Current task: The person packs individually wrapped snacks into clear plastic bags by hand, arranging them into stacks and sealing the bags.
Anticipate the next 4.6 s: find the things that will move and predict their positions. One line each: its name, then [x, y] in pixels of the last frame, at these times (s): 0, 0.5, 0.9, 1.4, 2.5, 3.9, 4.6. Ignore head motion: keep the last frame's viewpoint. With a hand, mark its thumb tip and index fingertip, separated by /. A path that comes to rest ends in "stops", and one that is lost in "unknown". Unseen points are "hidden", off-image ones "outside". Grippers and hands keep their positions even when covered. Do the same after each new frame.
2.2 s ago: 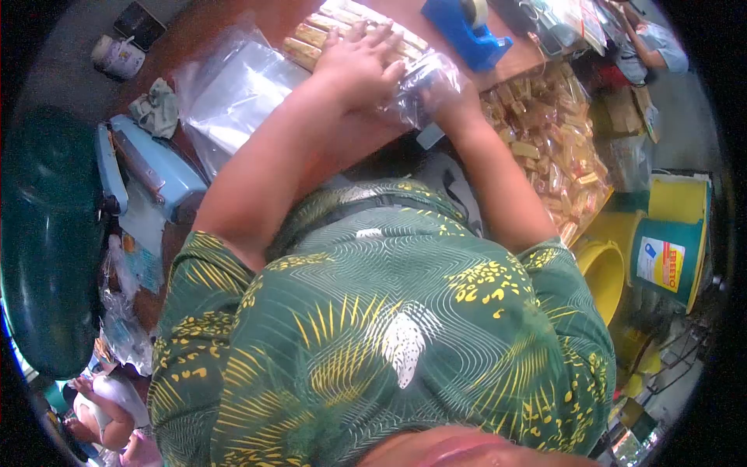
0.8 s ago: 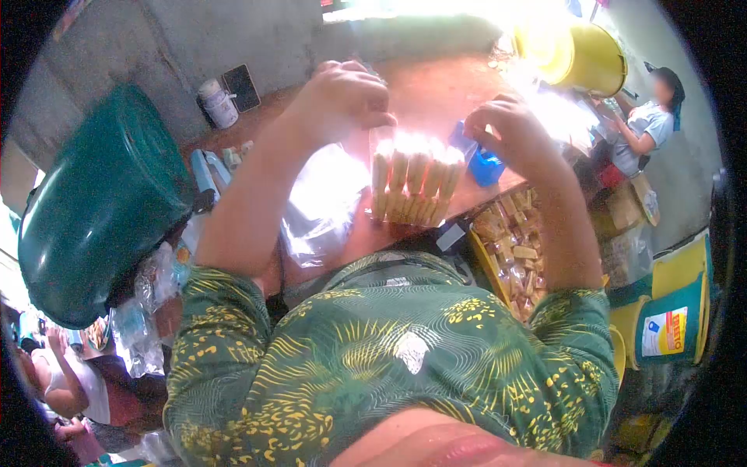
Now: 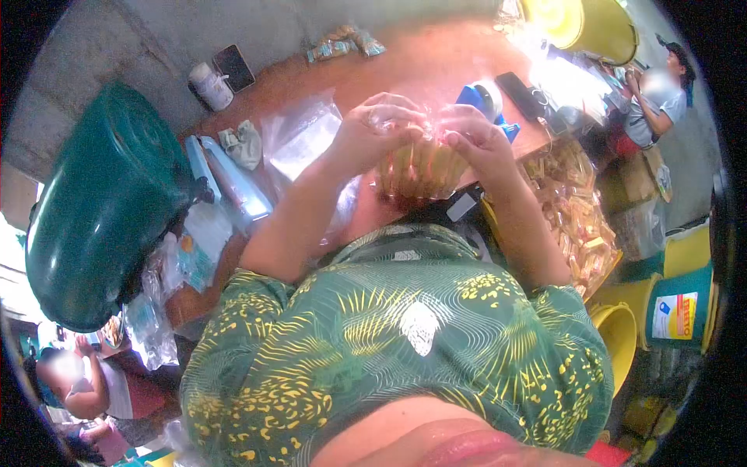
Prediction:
clear bag filled with snacks: [420, 166] [423, 193] [414, 225] [404, 197] [432, 174] [426, 167] [416, 169]
left hand: [414, 124]/[416, 112] [426, 177]/[431, 162] [416, 216]/[428, 213] [323, 129]/[362, 118] [420, 165]/[420, 149] [409, 143]/[412, 135] [419, 147]/[421, 135]
right hand: [451, 123]/[444, 119] [467, 136]/[452, 140] [427, 165]/[417, 135] [417, 177]/[418, 167] [428, 167]/[413, 133] [433, 146]/[440, 136] [428, 148]/[425, 136]

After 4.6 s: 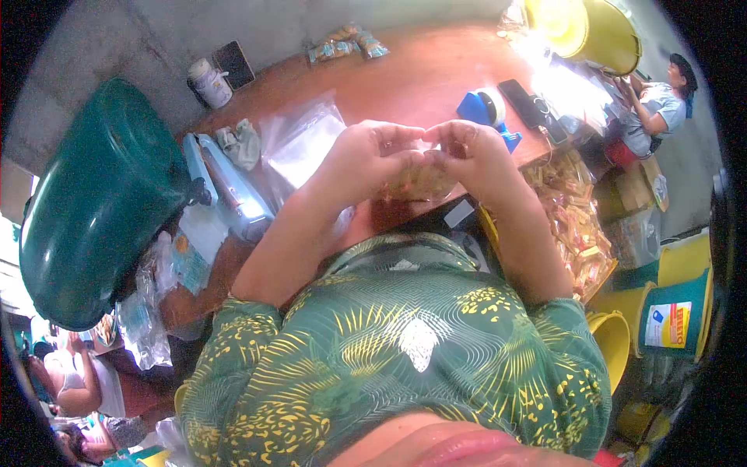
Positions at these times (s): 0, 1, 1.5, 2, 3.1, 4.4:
left hand: [422, 154]/[424, 141] [414, 150]/[415, 150] [411, 148]/[412, 147] [411, 144]/[413, 143] [406, 141]/[412, 143] [417, 143]/[423, 145]
right hand: [430, 155]/[428, 143] [511, 128]/[511, 121] [513, 129]/[512, 129] [506, 119]/[507, 120] [518, 160]/[517, 160] [434, 144]/[435, 166]

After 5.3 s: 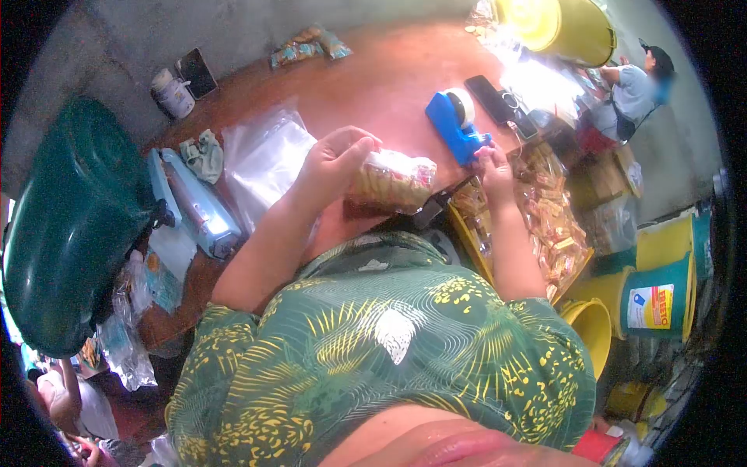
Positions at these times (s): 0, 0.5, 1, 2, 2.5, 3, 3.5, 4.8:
clear bag filled with snacks: [391, 181] [392, 181] [401, 179] [347, 79] stops
clear plastic bag: hidden hidden hidden [272, 167] [264, 162] [314, 175] [352, 211] [288, 162]
left hand: [368, 141]/[376, 146] [365, 137]/[376, 143] [366, 136]/[369, 129] [296, 169]/[284, 154] [337, 205]/[323, 172] [329, 200]/[313, 171] [325, 166]/[300, 113] [347, 202]/[339, 166]
right hand: [483, 147]/[477, 146] [487, 133]/[482, 135] [379, 140]/[387, 162] [404, 155]/[415, 156] [304, 167]/[295, 160] [364, 177]/[379, 175] [421, 220]/[416, 213] [501, 240]/[503, 231]

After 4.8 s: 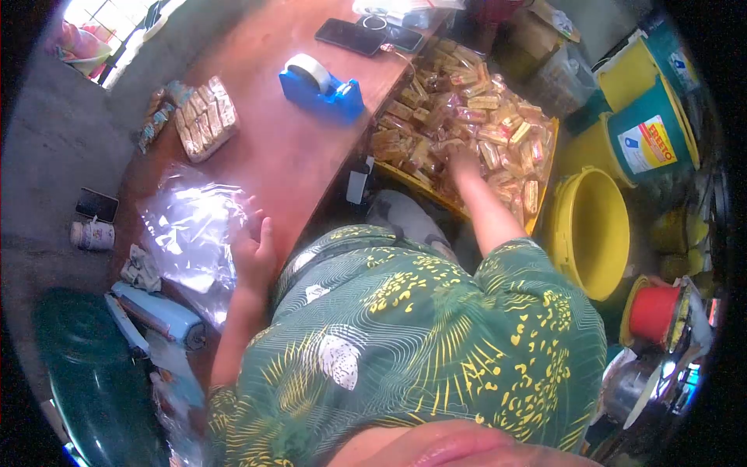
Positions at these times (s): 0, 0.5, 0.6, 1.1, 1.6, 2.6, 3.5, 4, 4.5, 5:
clear plastic bag: [204, 222] [206, 217] [205, 216] [206, 219] [203, 219] [216, 209] [217, 203] [213, 210] [202, 220] [236, 199]
pair of wrapped snack bars: hidden hidden hidden hidden [309, 173] [269, 203] [269, 201] [270, 204] [270, 208] [305, 211]
pair of wrapped snack bars: hidden hidden hidden hidden hidden hidden [436, 110] [307, 67] [257, 111] [234, 139]
left hand: [268, 223]/[244, 198] [273, 220]/[249, 191] [273, 221]/[251, 190] [266, 226]/[244, 196] [280, 224]/[243, 196] [275, 224]/[250, 190] [276, 219]/[252, 188] [282, 221]/[249, 192] [285, 226]/[254, 193] [307, 232]/[295, 187]
right hand: [450, 161]/[449, 151] [420, 149]/[421, 142] [432, 135]/[434, 126] [448, 165]/[456, 156] [319, 187]/[321, 161] [427, 160]/[435, 154] [428, 117]/[438, 102] [294, 79]/[315, 52] [251, 121]/[258, 109] [229, 152]/[237, 122]

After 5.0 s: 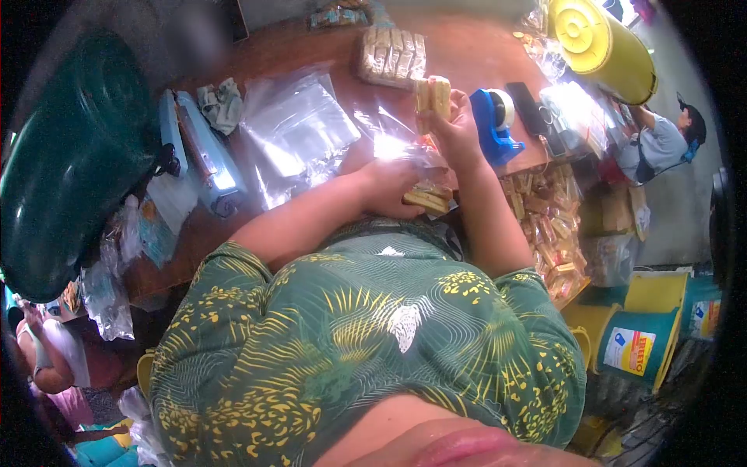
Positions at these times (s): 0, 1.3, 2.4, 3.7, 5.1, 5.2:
clear plastic bag: [391, 138] [361, 118] [366, 108] [371, 70] [399, 127] [397, 130]
pair of wrapped snack bars: [428, 196] [415, 183] [419, 169] [404, 171] [411, 152] [404, 149]
pair of wrapped snack bars: [433, 100] [421, 154] [421, 142] [414, 147] [427, 142] [420, 139]
single wrapped snack bar: hidden hidden hidden [424, 135] [443, 136] [436, 134]
left hand: [416, 212]/[436, 173] [408, 201]/[411, 154] [416, 189]/[414, 125] [408, 106]/[393, 74] [422, 191]/[443, 160] [417, 197]/[433, 157]
right hand: [426, 105]/[441, 91] [436, 145]/[427, 132] [524, 230]/[526, 228] [407, 194]/[426, 146] [424, 173]/[446, 143] [420, 183]/[437, 149]

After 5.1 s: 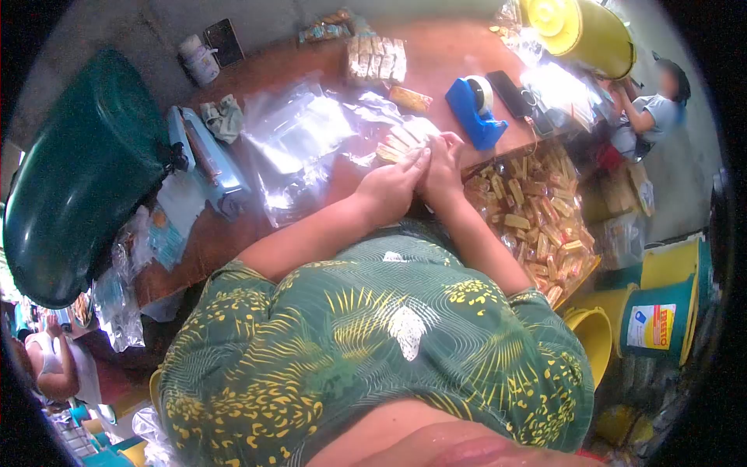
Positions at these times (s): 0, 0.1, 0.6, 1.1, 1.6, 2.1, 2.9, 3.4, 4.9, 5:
clear plastic bag: [379, 126] [378, 130] [386, 126] [386, 126] [386, 126] [386, 126] [386, 126] [386, 126] [397, 148] [397, 153]
left hand: [409, 186]/[426, 152] [404, 192]/[416, 151] [401, 194]/[418, 180] [402, 207]/[415, 205] [402, 202]/[412, 202] [402, 202]/[412, 202] [401, 196]/[413, 197] [405, 196]/[414, 195] [440, 222]/[452, 200] [438, 230]/[458, 212]
right hand: [411, 168]/[429, 136] [407, 179]/[420, 143] [480, 294]/[486, 292] [474, 284]/[481, 278] [472, 295]/[476, 294] [472, 283]/[477, 278] [478, 268]/[478, 262] [446, 272]/[446, 265] [443, 159]/[408, 147] [446, 165]/[409, 153]

